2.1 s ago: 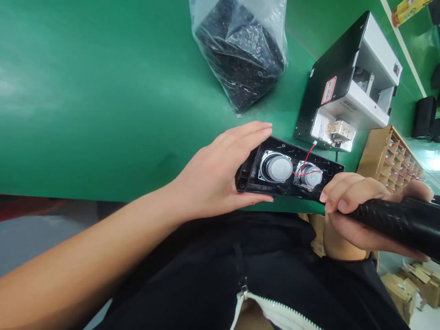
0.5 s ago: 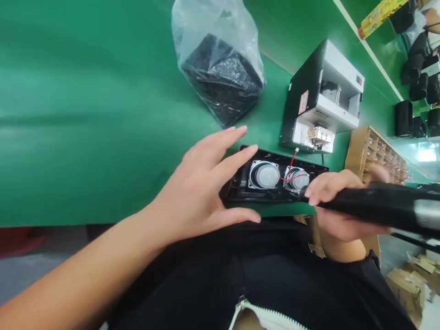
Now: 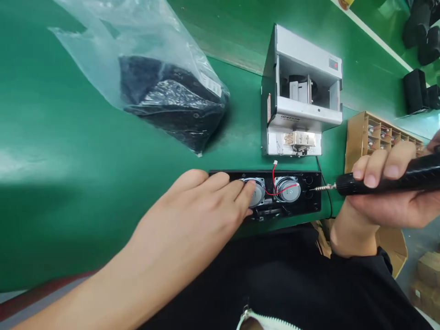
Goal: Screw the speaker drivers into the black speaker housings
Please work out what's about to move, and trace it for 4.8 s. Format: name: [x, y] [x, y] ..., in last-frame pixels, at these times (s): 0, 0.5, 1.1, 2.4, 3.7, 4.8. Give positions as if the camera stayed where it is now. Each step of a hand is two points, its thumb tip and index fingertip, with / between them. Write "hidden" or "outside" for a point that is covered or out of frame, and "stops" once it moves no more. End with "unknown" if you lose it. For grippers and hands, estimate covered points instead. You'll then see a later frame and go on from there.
black electric screwdriver: [392, 178] [391, 178] [393, 178] [408, 151] [384, 172] hidden
left hand: [249, 205]/[251, 200] [248, 201]/[255, 197] [247, 199]/[249, 196] [249, 196]/[243, 196] [251, 195]/[242, 199] [250, 196]/[243, 200]
right hand: outside outside outside/[422, 136] unknown

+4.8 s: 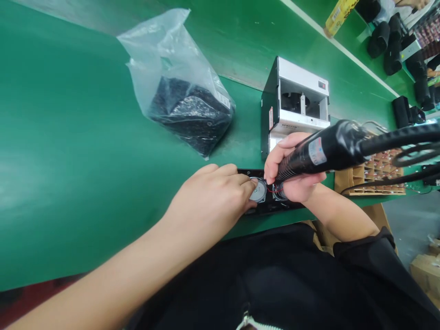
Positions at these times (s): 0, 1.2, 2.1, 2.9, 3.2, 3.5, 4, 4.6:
black electric screwdriver: hidden [379, 121] [341, 213] [325, 205] [331, 241] [328, 257] [369, 192] [361, 121]
black speaker housing with two drivers: [263, 192] [266, 192] [264, 193] [263, 191] [264, 194] [263, 192] [265, 194] [277, 195]
left hand: [250, 196]/[244, 199] [248, 200]/[246, 194] [247, 201]/[244, 200] [248, 193]/[246, 202] [247, 193]/[248, 202] [251, 194]/[249, 203] [252, 205]/[255, 180] [256, 213]/[245, 164]

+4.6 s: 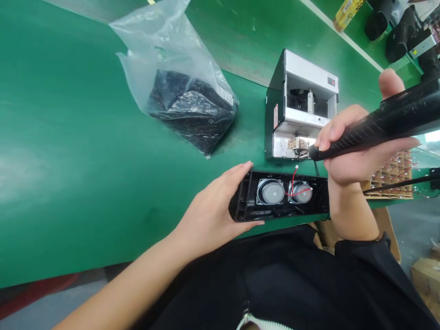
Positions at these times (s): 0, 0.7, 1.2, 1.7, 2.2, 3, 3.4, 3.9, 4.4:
black electric screwdriver: [382, 123] [336, 193] [282, 179] [301, 176] [308, 191] [284, 192] [284, 187] [282, 188] [298, 182]
black speaker housing with two drivers: [280, 196] [275, 196] [270, 198] [272, 198] stops
left hand: [259, 214]/[248, 163] [267, 221]/[253, 163] [270, 224]/[257, 163] [270, 223]/[257, 161] stops

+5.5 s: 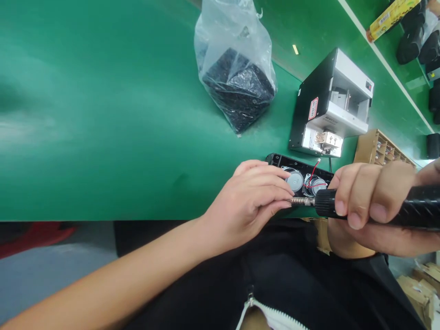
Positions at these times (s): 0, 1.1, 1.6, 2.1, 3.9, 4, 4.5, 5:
black electric screwdriver: hidden [346, 157] [344, 156] [356, 191] [426, 139] [429, 137] [435, 138] [437, 121]
black speaker housing with two drivers: [301, 182] [293, 183] [292, 184] [294, 182] [300, 189] stops
left hand: [287, 199]/[289, 203] [282, 212]/[279, 146] [283, 213]/[279, 146] [287, 210]/[281, 144] [281, 212]/[280, 153] stops

